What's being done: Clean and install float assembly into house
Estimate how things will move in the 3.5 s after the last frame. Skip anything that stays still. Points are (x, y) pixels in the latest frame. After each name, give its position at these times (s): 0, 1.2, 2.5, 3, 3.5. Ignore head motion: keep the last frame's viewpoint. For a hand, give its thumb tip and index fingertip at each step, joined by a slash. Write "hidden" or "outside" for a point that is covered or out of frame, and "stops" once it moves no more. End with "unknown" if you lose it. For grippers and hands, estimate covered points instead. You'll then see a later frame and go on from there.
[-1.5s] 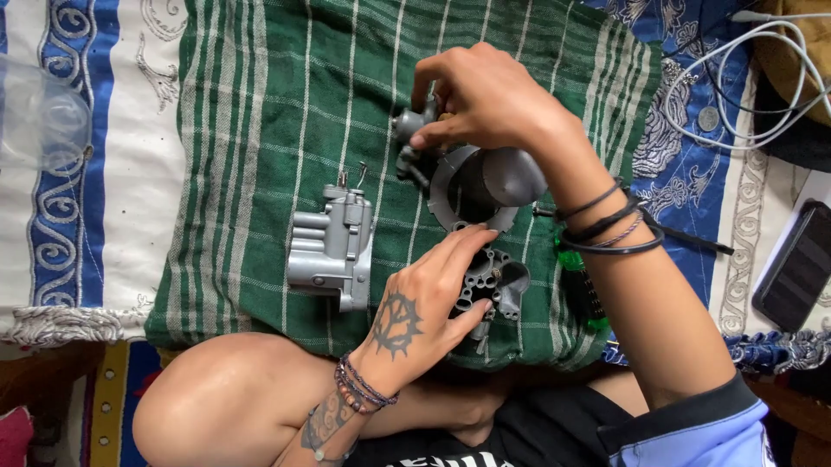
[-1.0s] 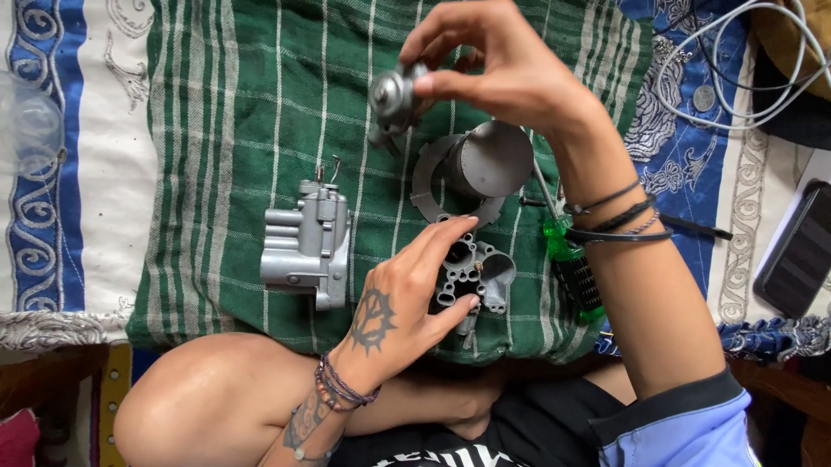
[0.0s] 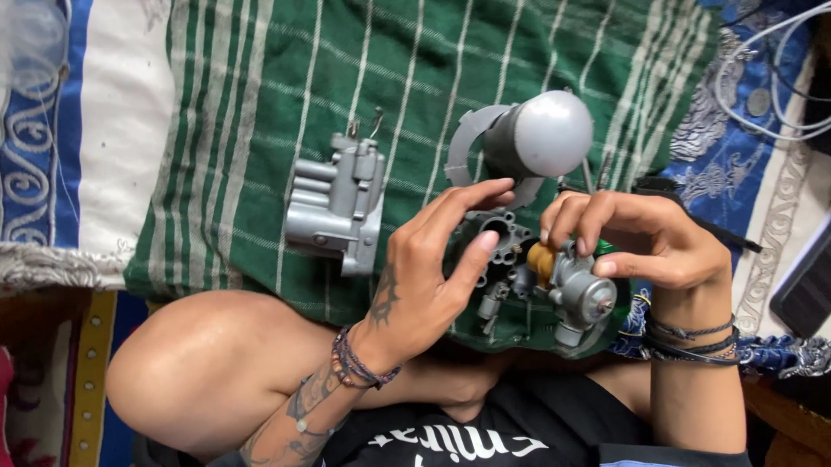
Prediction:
grey carburetor cover with yellow float: (575, 283) (526, 267) (631, 315) (624, 315) (597, 320)
left hand: (494, 228)/(508, 186) (487, 228)/(497, 184) (548, 311)/(561, 257) (550, 327)/(547, 274) (551, 323)/(549, 282)
right hand: (599, 267)/(585, 257) (561, 255)/(543, 237) (694, 328)/(664, 278) (691, 333)/(660, 289) (655, 355)/(625, 306)

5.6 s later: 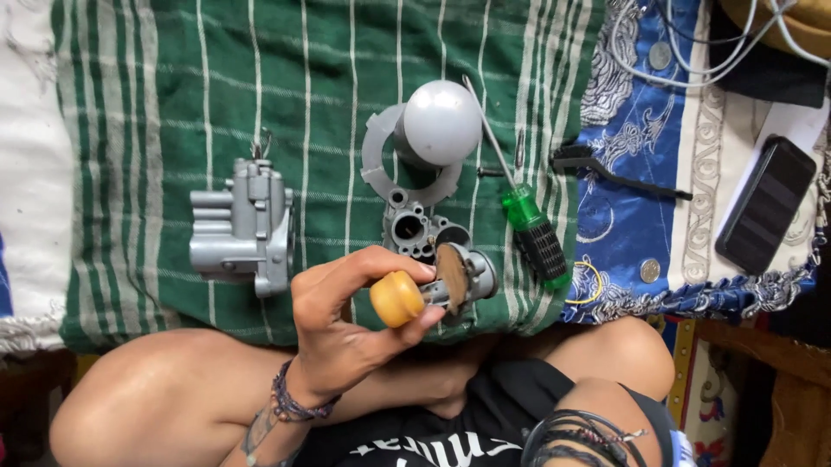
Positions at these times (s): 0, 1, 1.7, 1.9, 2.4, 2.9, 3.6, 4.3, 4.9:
grey carburetor cover with yellow float: (441, 283) (457, 323) (473, 335) (470, 340) (478, 327) (454, 311) (477, 354) (471, 337) (469, 323)
black cleaning brush: (613, 176) (602, 305) (583, 313) (572, 323) (592, 281) (544, 277) (574, 343) (593, 332) (619, 336)
left hand: (441, 306)/(421, 276) (457, 362)/(493, 291) (503, 371)/(490, 285) (497, 386)/(487, 300) (486, 375)/(494, 302) (458, 343)/(464, 284) (493, 375)/(483, 321) (495, 373)/(468, 316) (474, 351)/(462, 316)
right hand: (116, 414)/(177, 415) (660, 307)/(583, 281) (606, 357)/(564, 273) (527, 365)/(507, 287) (549, 341)/(516, 301) (535, 351)/(545, 235) (589, 403)/(575, 317) (520, 360)/(519, 286) (541, 366)/(544, 263)

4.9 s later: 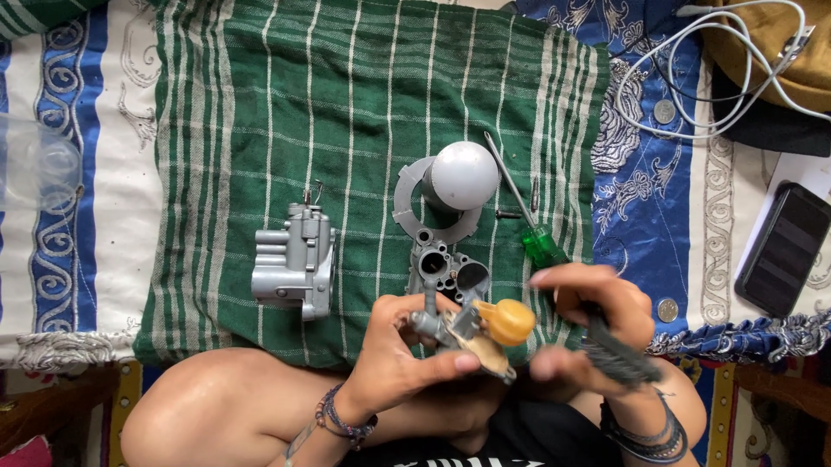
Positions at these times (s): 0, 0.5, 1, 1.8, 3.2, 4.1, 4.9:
grey carburetor cover with yellow float: (473, 335) (456, 327) (475, 346) (447, 306) (482, 340) (462, 324) (525, 335)
black cleaning brush: (610, 348) (571, 339) (565, 350) (535, 312) (569, 369) (545, 305) (650, 357)
left hand: (476, 360)/(467, 329) (462, 354)/(457, 322) (475, 381)/(472, 342) (452, 334)/(450, 283) (482, 378)/(466, 321) (490, 382)/(455, 331) (464, 358)/(488, 294)
right hand: (537, 374)/(541, 280) (526, 326)/(542, 308) (525, 361)/(560, 338) (551, 327)/(554, 302) (572, 416)/(589, 341) (551, 321)/(558, 304) (567, 350)/(572, 300)

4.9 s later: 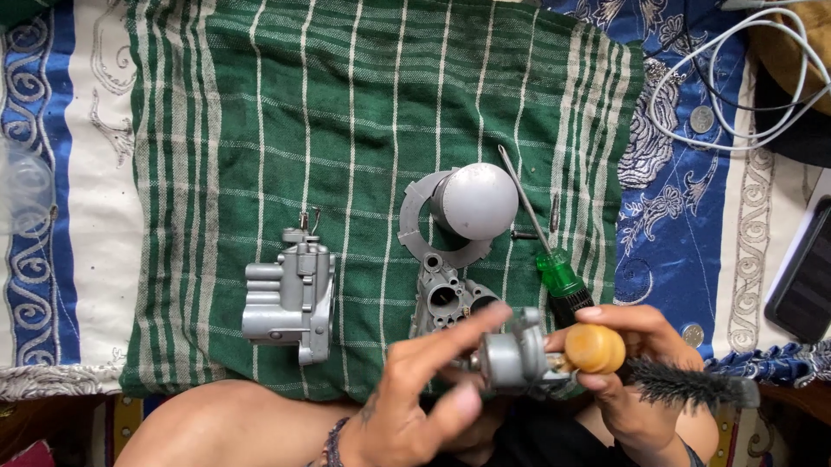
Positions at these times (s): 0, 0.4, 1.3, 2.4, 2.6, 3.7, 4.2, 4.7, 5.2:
grey carburetor cover with yellow float: (539, 357) (462, 317) (491, 355) (509, 393) (510, 395) (476, 369) (491, 391) (485, 367) (489, 343)
black cleaning brush: (675, 384) (627, 318) (589, 329) (594, 293) (602, 286) (548, 338) (579, 328) (609, 368) (596, 422)
left hand: (473, 388)/(499, 311) (474, 356)/(453, 301) (472, 389)/(484, 335) (497, 421)/(496, 364) (499, 421)/(502, 360) (455, 368)/(485, 322) (511, 424)/(491, 351) (497, 404)/(479, 332) (520, 394)/(481, 311)
right hand: (584, 373)/(588, 315) (642, 349)/(652, 317) (612, 330)/(610, 311) (534, 397)/(544, 369) (532, 403)/(545, 375) (559, 349)/(560, 314) (595, 339)/(591, 305) (592, 431)/(573, 328) (507, 363)/(518, 343)

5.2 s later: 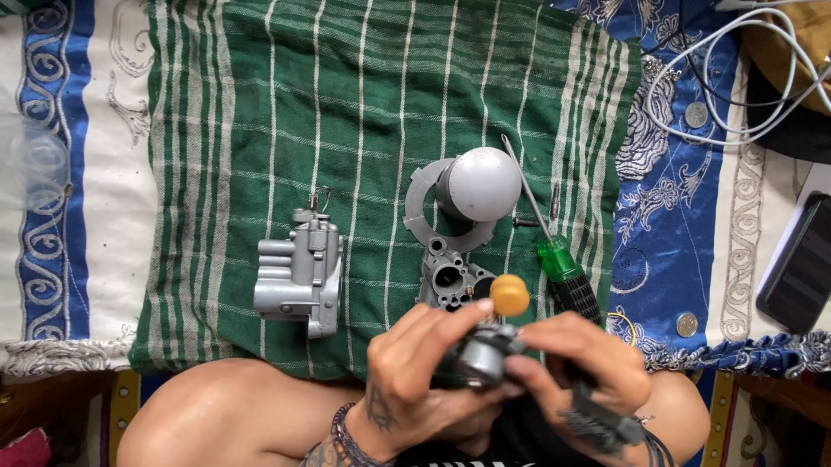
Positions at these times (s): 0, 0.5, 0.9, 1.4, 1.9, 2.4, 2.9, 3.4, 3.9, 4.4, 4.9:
grey carburetor cover with yellow float: (491, 337) (517, 338) (492, 332) (496, 342) (499, 345) (504, 342) (508, 349) (507, 354) (502, 343) (494, 338) (491, 341)
black cleaning brush: (595, 415) (642, 364) (642, 348) (560, 365) (558, 329) (570, 356) (543, 385) (571, 385) (581, 352) (565, 348) (584, 320)
left hand: (522, 386)/(483, 306) (516, 412)/(514, 319) (504, 388)/(491, 324) (488, 377)/(496, 337) (486, 392)/(501, 337) (497, 386)/(504, 341) (488, 392)/(506, 351) (494, 395)/(511, 345) (491, 386)/(501, 333) (495, 383)/(504, 334) (504, 389)/(494, 326)
right hand: (508, 358)/(519, 338) (551, 334)/(537, 320) (601, 319)/(600, 275) (561, 365)/(568, 341) (554, 340)/(562, 324) (585, 372)/(594, 333) (505, 431)/(556, 375) (550, 433)/(599, 371) (554, 387)/(605, 340) (545, 372)/(598, 333) (561, 341)/(611, 308)

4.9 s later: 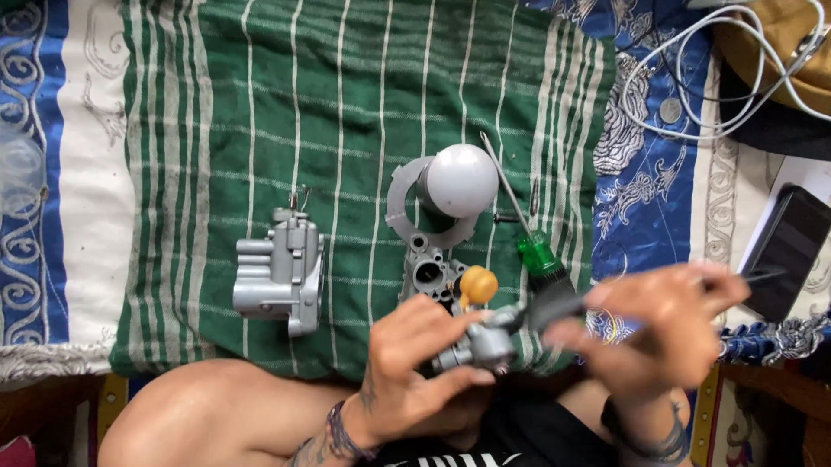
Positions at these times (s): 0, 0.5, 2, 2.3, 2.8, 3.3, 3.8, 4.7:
grey carburetor cover with yellow float: (480, 331) (452, 319) (449, 313) (455, 326) (439, 302) (453, 321) (469, 361) (440, 348)
black cleaning brush: (571, 309) (511, 345) (501, 344) (505, 354) (496, 333) (566, 353) (618, 387) (559, 239)
left hand: (494, 377)/(483, 316) (460, 371)/(436, 309) (461, 371)/(432, 320) (461, 388)/(441, 325) (432, 356)/(433, 308) (415, 383)/(448, 321) (483, 432)/(452, 354) (455, 353)/(450, 336)
right hand: (549, 330)/(597, 296) (507, 363)/(513, 339) (512, 355)/(515, 338) (514, 367)/(518, 344) (518, 340)/(512, 336) (489, 355)/(493, 313) (534, 388)/(529, 358) (488, 366)/(493, 340)

